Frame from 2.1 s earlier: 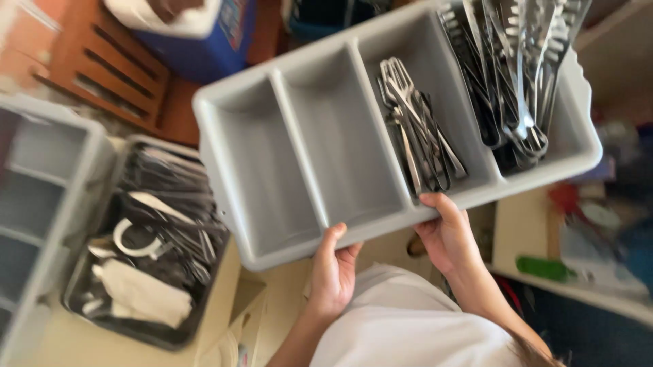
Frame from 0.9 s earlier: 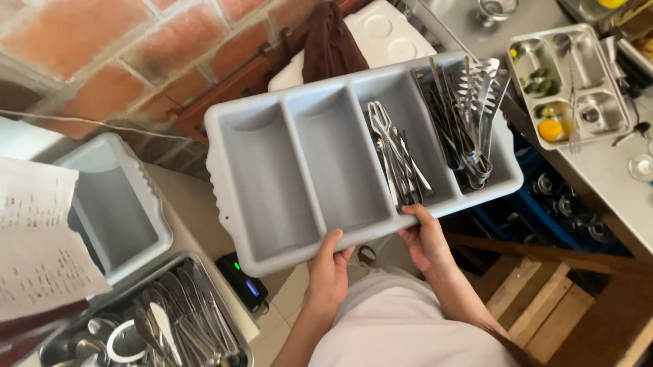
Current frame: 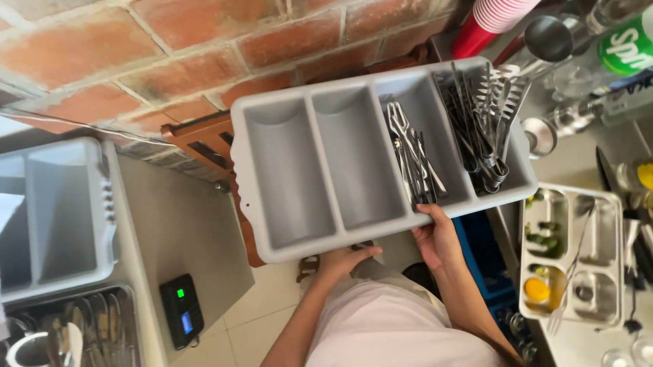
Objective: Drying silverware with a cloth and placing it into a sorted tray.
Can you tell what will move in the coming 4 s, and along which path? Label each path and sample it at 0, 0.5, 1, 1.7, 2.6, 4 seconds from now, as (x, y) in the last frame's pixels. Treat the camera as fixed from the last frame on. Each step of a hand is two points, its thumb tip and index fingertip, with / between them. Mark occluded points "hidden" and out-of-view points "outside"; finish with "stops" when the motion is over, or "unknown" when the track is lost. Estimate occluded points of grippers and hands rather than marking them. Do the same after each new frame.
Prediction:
gray four-compartment cutlery tray: (380, 156) (388, 145) (384, 140) (382, 132) (353, 116) (342, 109)
bunch of metal tongs: (482, 124) (470, 87) (463, 90) (459, 99) (423, 82) (412, 89)
left hand: (359, 240)/(359, 233) (405, 205)/(401, 200) (407, 205)/(406, 199) (365, 186)/(385, 184) (337, 176)/(359, 175) (333, 182)/(339, 157)
right hand: (424, 205)/(422, 206) (443, 173)/(441, 174) (432, 169)/(432, 171) (416, 172)/(409, 175) (371, 191)/(366, 170) (346, 187)/(336, 186)

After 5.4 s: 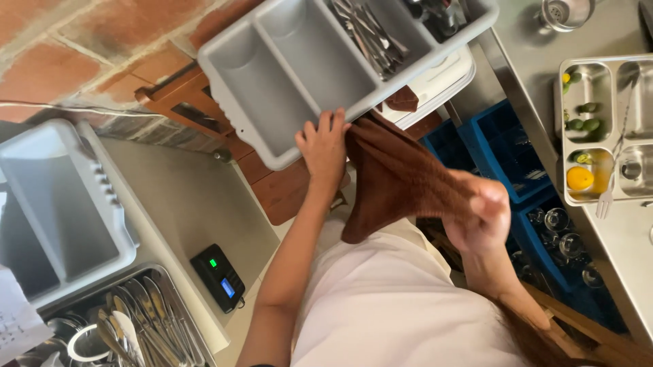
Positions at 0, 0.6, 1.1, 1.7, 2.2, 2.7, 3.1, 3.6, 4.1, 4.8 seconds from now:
gray four-compartment cutlery tray: (345, 53) (345, 40) (349, 35) (370, 43) (367, 37) (432, 62) stops
brown cloth: (398, 178) (373, 147) (367, 143) (401, 171) (412, 161) (454, 147) (434, 144) (467, 142) (469, 159) (477, 145)
bunch of metal tongs: (437, 15) outside outside (457, 5) outside (542, 31) stops
left hand: (348, 124)/(338, 110) (357, 130)/(342, 114) (340, 132)/(341, 111) (349, 137)/(355, 120) (358, 147)/(353, 113) (423, 168)/(417, 107) (380, 133)/(391, 101) (382, 141)/(398, 114) (379, 107)/(374, 61) (376, 104)/(371, 93)
right hand: (479, 201)/(457, 214) (367, 125)/(394, 109) (365, 127)/(371, 122) (421, 191)/(427, 179) (435, 190)/(432, 174) (472, 167)/(484, 143) (508, 157)/(510, 128) (544, 161)/(555, 161) (629, 199)/(637, 194) (600, 175)/(626, 173)

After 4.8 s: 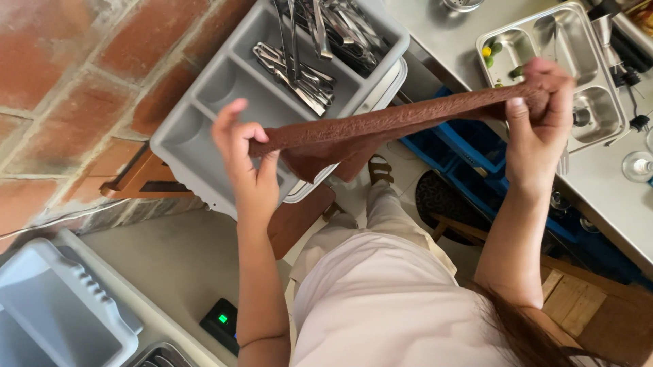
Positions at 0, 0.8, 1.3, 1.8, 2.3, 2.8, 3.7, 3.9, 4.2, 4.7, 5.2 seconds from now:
brown cloth: (383, 127) (413, 134) (427, 133) (450, 127) (425, 125) (404, 178) (371, 145) (365, 147) (393, 124) (376, 125) (391, 121)
left hand: (276, 138)/(263, 134) (280, 174)/(274, 162) (297, 167)/(278, 155) (311, 156)/(324, 129) (301, 148)/(283, 136) (289, 200)/(285, 193) (285, 183)/(281, 171) (279, 174)/(273, 164) (272, 169)/(247, 138) (355, 172)/(331, 135) (352, 128)/(317, 81)
right hand: (506, 95)/(523, 85) (552, 89)/(556, 88) (583, 94)/(562, 73) (580, 95)/(575, 89) (539, 107)/(578, 69) (523, 142)/(518, 134) (486, 118)/(468, 91) (461, 106)/(454, 95) (533, 106)/(536, 59) (429, 142)/(419, 84) (408, 105)/(413, 67)

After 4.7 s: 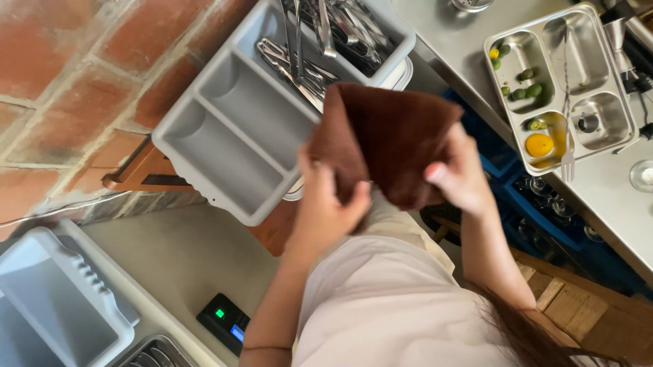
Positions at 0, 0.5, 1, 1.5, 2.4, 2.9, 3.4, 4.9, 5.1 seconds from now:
brown cloth: (386, 143) (405, 142) (437, 116) (501, 90) (463, 61) (411, 51) (433, 1) (411, 37) (411, 37)
bunch of metal tongs: (340, 34) (340, 34) (340, 34) (340, 34) (340, 34) (340, 34) (340, 34) (272, 42) (262, 44)
left hand: (363, 185)/(343, 148) (363, 144)/(336, 99) (415, 102)/(410, 86) (399, 64)/(386, 65) (406, 3)/(430, 16) (410, 7)/outside outside (301, 73)/(278, 76) (296, 86)/(266, 89)
right hand: (434, 162)/(430, 111) (417, 127)/(425, 94) (464, 115)/(474, 71) (567, 61)/(561, 44) (552, 3)/outside (439, 36)/(426, 32) outside (316, 79)/(296, 54) (312, 80)/(288, 49)

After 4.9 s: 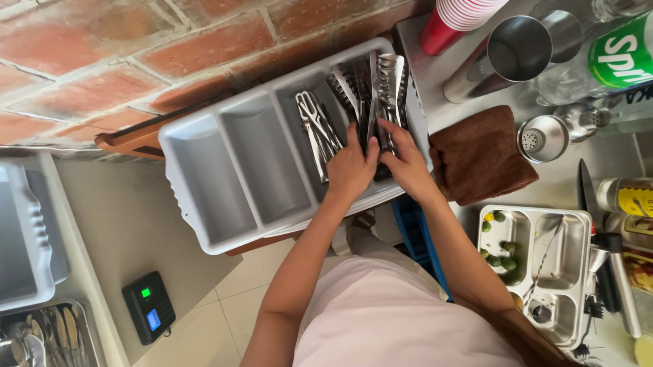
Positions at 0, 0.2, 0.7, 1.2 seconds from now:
bunch of metal tongs: (374, 107) (367, 111) (353, 166) (353, 166)
left hand: (374, 140)/(351, 122) (364, 153)/(335, 130) (283, 275)/(270, 246) (353, 304)/(358, 283)
right hand: (384, 155)/(382, 122) (384, 163)/(384, 125) (312, 236)/(297, 216) (371, 278)/(360, 250)

